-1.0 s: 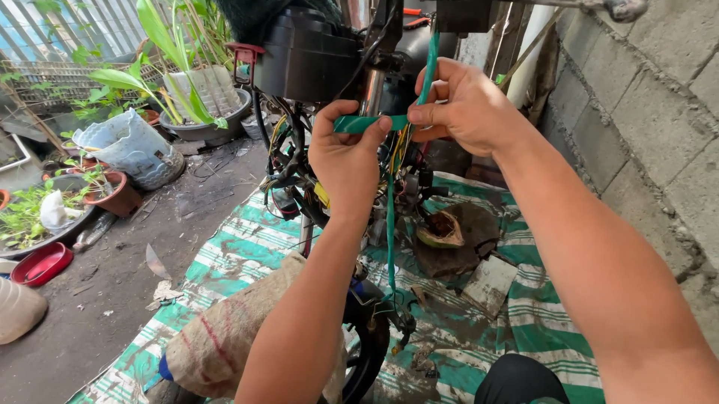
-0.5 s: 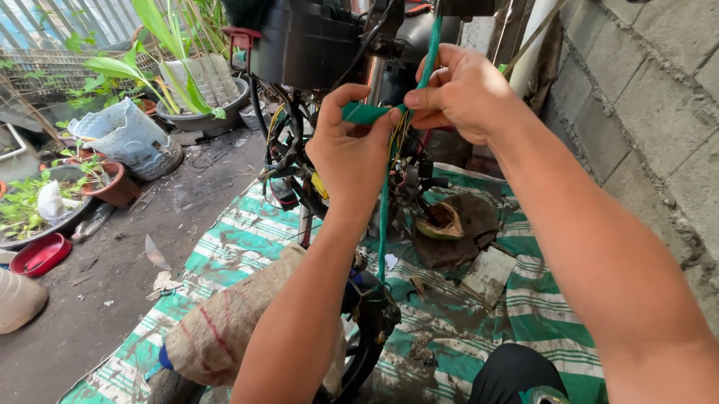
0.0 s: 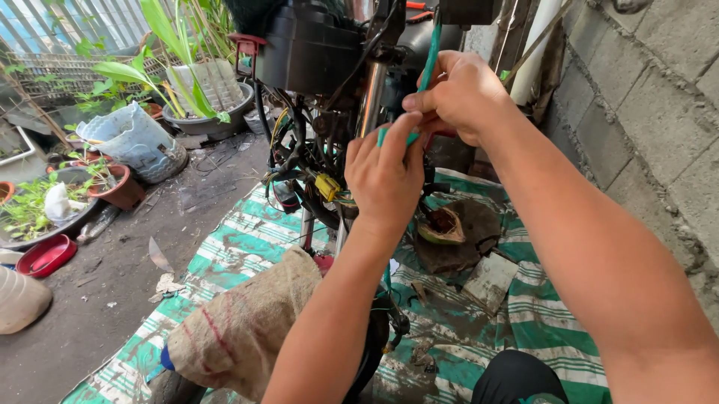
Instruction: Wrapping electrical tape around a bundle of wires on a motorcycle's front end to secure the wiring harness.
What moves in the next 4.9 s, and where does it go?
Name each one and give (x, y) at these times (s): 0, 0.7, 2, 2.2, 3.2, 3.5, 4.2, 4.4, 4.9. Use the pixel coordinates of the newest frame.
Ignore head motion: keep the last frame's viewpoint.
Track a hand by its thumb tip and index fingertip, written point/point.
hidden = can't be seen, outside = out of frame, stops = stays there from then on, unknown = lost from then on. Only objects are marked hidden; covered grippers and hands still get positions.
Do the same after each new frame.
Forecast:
green electrical tape strip: (395, 137) (433, 150) (439, 153) (442, 152) (438, 152) (435, 154) (412, 122) (408, 120) (396, 126)
green-wrapped wire bundle: (406, 126) (402, 142) (402, 139) (404, 139) (399, 140) stops
left hand: (425, 129)/(417, 118) (458, 202)/(477, 174) (399, 108)/(420, 100) (405, 106)/(427, 113) (407, 116)/(425, 108) (409, 118)/(427, 107) (408, 116)/(409, 93) (405, 117)/(405, 95) (387, 130)/(391, 108)
right hand: (402, 99)/(424, 91) (405, 105)/(414, 106) (429, 142)/(430, 123) (429, 141)/(431, 120) (424, 128)/(425, 132) (413, 124)/(414, 125) (410, 117)/(413, 114) (410, 100)/(404, 99) (414, 103)/(406, 102)

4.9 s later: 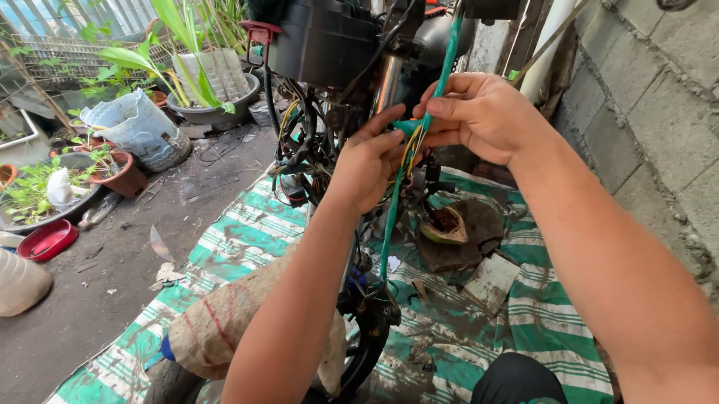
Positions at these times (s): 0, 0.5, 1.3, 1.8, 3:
green electrical tape strip: (408, 127) (388, 130) (386, 129) (411, 153) (443, 157)
left hand: (398, 130)/(403, 107) (387, 135)/(363, 102) (384, 132)/(353, 128) (407, 161)/(394, 150) (444, 98)/(437, 142)
right hand: (428, 104)/(420, 103) (431, 106)/(425, 105) (414, 116)/(422, 115) (424, 115)/(430, 135) (436, 158)/(445, 167)

